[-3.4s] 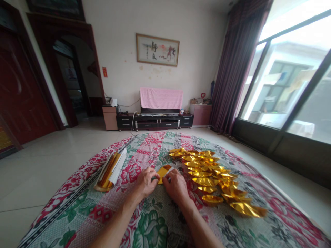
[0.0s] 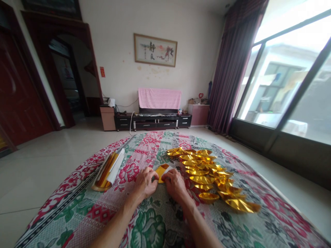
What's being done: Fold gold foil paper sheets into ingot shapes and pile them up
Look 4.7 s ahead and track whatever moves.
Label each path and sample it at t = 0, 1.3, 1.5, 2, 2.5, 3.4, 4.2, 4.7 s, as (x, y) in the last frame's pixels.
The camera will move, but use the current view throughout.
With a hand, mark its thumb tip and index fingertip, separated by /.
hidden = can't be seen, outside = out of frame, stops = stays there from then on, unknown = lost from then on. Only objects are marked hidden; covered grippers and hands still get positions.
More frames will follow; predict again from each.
left hand: (155, 180)/(158, 179) (155, 175)/(157, 175) (154, 176)/(157, 173) (156, 177)/(156, 177) (158, 180)/(161, 180) (151, 180)/(160, 176) (156, 178)/(161, 175) (151, 181)/(161, 173)
right hand: (167, 178)/(162, 180) (164, 179)/(160, 178) (170, 177)/(167, 169) (169, 178)/(166, 175) (166, 179)/(164, 178) (168, 182)/(164, 180) (164, 184)/(161, 179) (163, 180)/(161, 179)

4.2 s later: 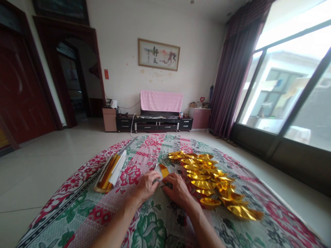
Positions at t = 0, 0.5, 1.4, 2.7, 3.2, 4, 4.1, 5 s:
right hand: (166, 187)/(162, 182) (164, 184)/(162, 182) (168, 181)/(165, 182) stops

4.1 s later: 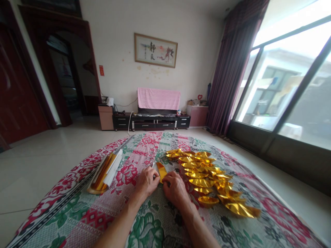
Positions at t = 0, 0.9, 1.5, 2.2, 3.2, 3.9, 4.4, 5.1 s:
gold foil paper sheet with white backing: (160, 171) (160, 171) (160, 171) (160, 172) (160, 172) (160, 171) (157, 175) (156, 176)
left hand: (157, 177)/(157, 178) (157, 177)/(158, 178) (156, 177)/(158, 177) (150, 173)/(156, 174) (151, 175)/(156, 173) (146, 172)/(152, 166) (146, 175)/(152, 165) (145, 170)/(150, 163)
right hand: (166, 182)/(162, 183) (165, 180)/(163, 182) (165, 180)/(162, 181) (165, 180)/(162, 181) (166, 180)/(162, 181) (166, 183)/(162, 182) (170, 190)/(162, 181) (168, 180)/(163, 182)

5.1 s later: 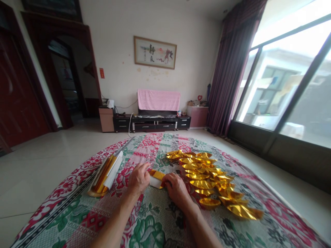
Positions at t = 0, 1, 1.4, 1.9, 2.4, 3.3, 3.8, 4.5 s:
left hand: (145, 172)/(150, 165) (148, 179)/(156, 182) (148, 180)/(156, 180) (150, 180)/(157, 180) (149, 180)/(156, 177) (151, 183)/(155, 182) stops

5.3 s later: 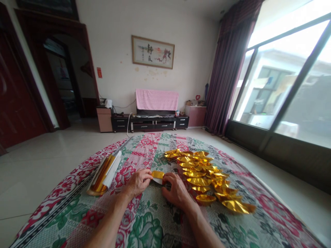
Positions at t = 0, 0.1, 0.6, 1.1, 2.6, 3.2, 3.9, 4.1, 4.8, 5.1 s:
left hand: (149, 179)/(154, 180) (149, 178)/(154, 179) (150, 176)/(154, 177) (150, 174)/(154, 172) (150, 174)/(154, 172) (148, 175)/(153, 177) (149, 175)/(153, 174) (149, 174)/(154, 173) (149, 174)/(153, 177) (149, 174)/(153, 177)
right hand: (166, 188)/(163, 185) (166, 188)/(163, 184) (167, 179)/(162, 181) (167, 175)/(164, 176) (167, 176)/(164, 175) (168, 175)/(164, 174) stops

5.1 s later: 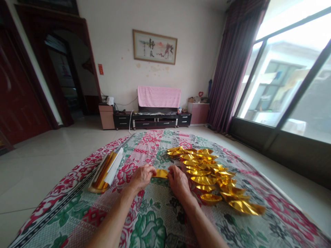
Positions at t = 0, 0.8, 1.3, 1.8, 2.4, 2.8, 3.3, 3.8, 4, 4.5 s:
right hand: (172, 174)/(169, 171) (169, 173)/(165, 177) (169, 173)/(166, 177) (169, 174)/(166, 176) (172, 176)/(166, 176) (167, 174)/(167, 176) (162, 175)/(167, 176) (166, 173)/(167, 176) stops

